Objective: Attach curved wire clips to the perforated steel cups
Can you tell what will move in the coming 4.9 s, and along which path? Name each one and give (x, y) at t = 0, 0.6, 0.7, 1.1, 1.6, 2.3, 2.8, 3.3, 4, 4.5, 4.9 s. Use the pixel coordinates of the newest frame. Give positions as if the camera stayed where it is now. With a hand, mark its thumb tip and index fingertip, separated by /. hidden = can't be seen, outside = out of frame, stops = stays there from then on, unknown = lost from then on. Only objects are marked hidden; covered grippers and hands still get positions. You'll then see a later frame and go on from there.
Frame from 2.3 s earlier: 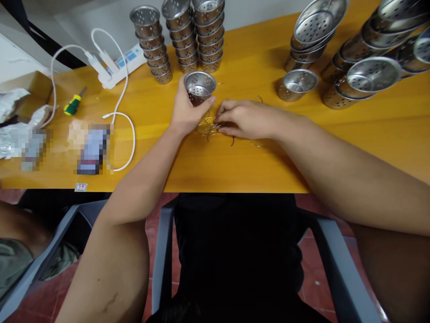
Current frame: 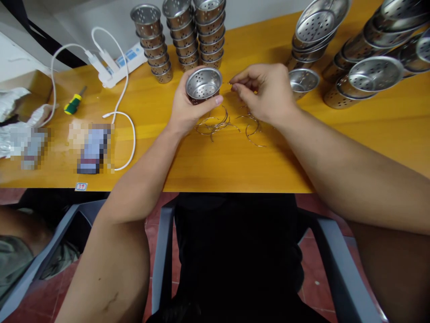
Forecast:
perforated steel cup: (204, 86) (206, 83) (205, 83) (206, 86) (215, 95) (220, 98) (222, 100) (216, 99) stops
curved wire clip: (232, 87) (229, 91) (230, 89) (240, 68) (227, 79) (228, 85) (225, 90) (222, 94) stops
left hand: (216, 104)/(209, 66) (215, 101)/(204, 69) (214, 99)/(204, 70) (213, 105)/(206, 68) (219, 117)/(217, 77) (229, 120)/(220, 81) (232, 122)/(225, 85) (225, 119)/(223, 87) stops
right hand: (227, 90)/(224, 88) (222, 93)/(221, 94) (222, 89)/(221, 89) (231, 70)/(240, 76) (221, 82)/(221, 84) (218, 88)/(222, 89) (218, 86)/(221, 91) (217, 99)/(228, 96) (214, 101)/(231, 94) (212, 100)/(231, 96) (215, 102)/(230, 98)

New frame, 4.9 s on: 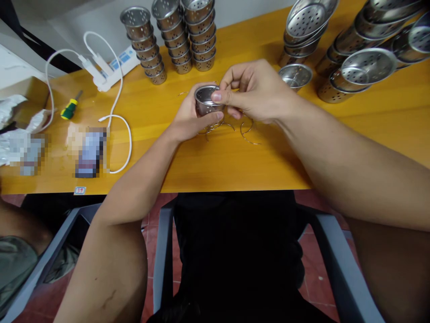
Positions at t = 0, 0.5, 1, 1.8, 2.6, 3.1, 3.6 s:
perforated steel cup: (208, 100) (201, 92) (202, 90) (207, 93) (285, 62) (292, 67) (290, 66)
curved wire clip: (212, 94) (209, 90) (205, 88) hidden hidden hidden hidden
left hand: (216, 120)/(215, 87) (215, 104)/(203, 66) (217, 105)/(203, 62) (217, 111)/(205, 69) (217, 109)/(212, 76) (216, 114)/(215, 84) (216, 114)/(215, 86)
right hand: (204, 102)/(221, 97) (206, 98)/(208, 93) (199, 102)/(206, 94) (197, 117)/(198, 90) (269, 91)/(282, 49) (279, 97)/(301, 64) (264, 89)/(288, 72)

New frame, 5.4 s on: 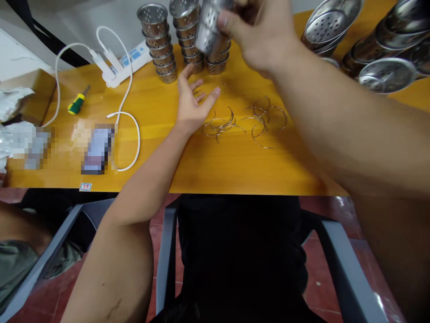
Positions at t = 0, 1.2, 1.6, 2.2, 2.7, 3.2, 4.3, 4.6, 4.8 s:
perforated steel cup: (220, 9) (259, 58) (252, 66) (224, 91) (215, 87) (211, 87) (208, 88) (210, 87) (212, 86)
perforated steel cup: (213, 29) hidden (165, 84) stops
perforated steel cup: (208, 44) hidden (166, 93) (170, 99) stops
curved wire clip: hidden hidden hidden hidden (225, 129) (225, 126) (235, 97) (245, 86) (249, 82)
right hand: (214, 39)/(227, 30) (247, 81)/(251, 81) (242, 84)/(250, 86) (221, 109)/(230, 78) (233, 130)/(231, 130) (231, 126)/(229, 129) (230, 103)/(238, 103) (230, 97)/(240, 91) (234, 95)/(247, 86)

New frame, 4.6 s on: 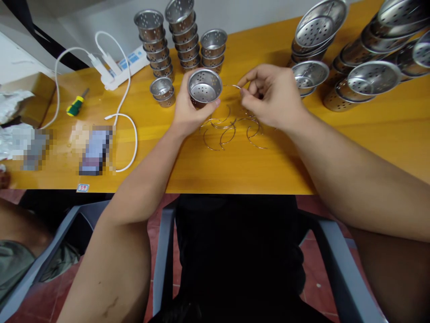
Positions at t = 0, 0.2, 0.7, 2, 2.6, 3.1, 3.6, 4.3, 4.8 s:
perforated steel cup: (204, 89) (207, 88) (214, 98) (217, 102) (219, 103) (220, 103) (218, 99) stops
curved wire clip: (239, 88) (242, 84) (231, 90) (225, 99) (226, 100) (226, 102) (227, 94) (215, 100) hidden
left hand: (218, 104)/(205, 70) (220, 100)/(205, 68) (227, 113)/(215, 82) (224, 109)/(224, 92) (231, 116)/(225, 90) (230, 120)/(225, 90) (228, 111)/(220, 82) (226, 116)/(215, 79) (227, 113)/(216, 78)
right hand: (224, 98)/(234, 93) (227, 97)/(240, 88) (217, 104)/(227, 96) (221, 101)/(224, 96) (217, 104)/(235, 99) (218, 109)/(234, 105) (216, 106)/(227, 88) (215, 124)/(213, 107) (213, 123)/(209, 106)

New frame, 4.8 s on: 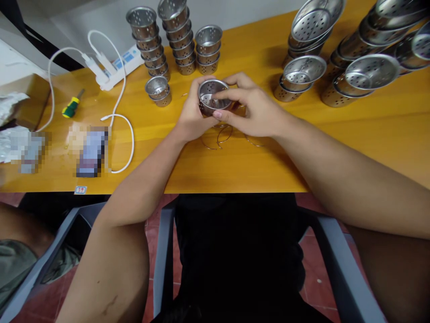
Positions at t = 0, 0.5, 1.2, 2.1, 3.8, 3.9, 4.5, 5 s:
perforated steel cup: (214, 97) (216, 97) (217, 98) (310, 48) (319, 57) stops
perforated steel cup: (157, 88) (157, 88) (157, 88) (157, 88) hidden (163, 86) (166, 86) (168, 86)
perforated steel cup: (161, 100) (161, 100) (161, 100) (161, 100) hidden (167, 96) (173, 100) (175, 101)
right hand: (209, 122)/(205, 105) (208, 120)/(201, 97) (209, 117)/(205, 104) (300, 62)/(298, 52) (248, 105)/(244, 102) (257, 104)/(258, 102) (245, 110)/(235, 107) (224, 125)/(222, 119)

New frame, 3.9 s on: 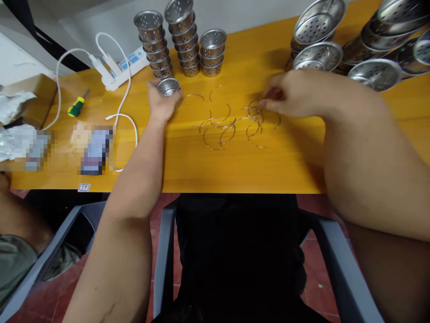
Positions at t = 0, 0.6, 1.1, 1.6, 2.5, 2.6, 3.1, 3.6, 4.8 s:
perforated steel cup: (168, 87) (171, 87) (173, 86) (175, 87) (209, 90) (210, 91) (212, 93) (210, 89) (225, 100)
perforated steel cup: (171, 97) (177, 100) (179, 101) (181, 104) (179, 97) stops
curved wire clip: hidden hidden (227, 122) (222, 121) (236, 87) (237, 83) (242, 79) (240, 78) (233, 88)
left hand: (180, 93)/(161, 84) (189, 88)/(165, 80) (190, 84)/(171, 78) (194, 88)/(174, 80) (229, 106)/(203, 73) (228, 108)/(205, 73) (229, 107)/(211, 76) (222, 107)/(209, 70) (229, 130)/(221, 82)
right hand: (260, 106)/(261, 104) (248, 111)/(238, 109) (226, 126)/(225, 120) (227, 120)/(224, 120) (224, 94)/(234, 93) (225, 89)/(233, 88) (231, 81)/(238, 83) (231, 82)/(238, 81) (222, 95)/(231, 94)

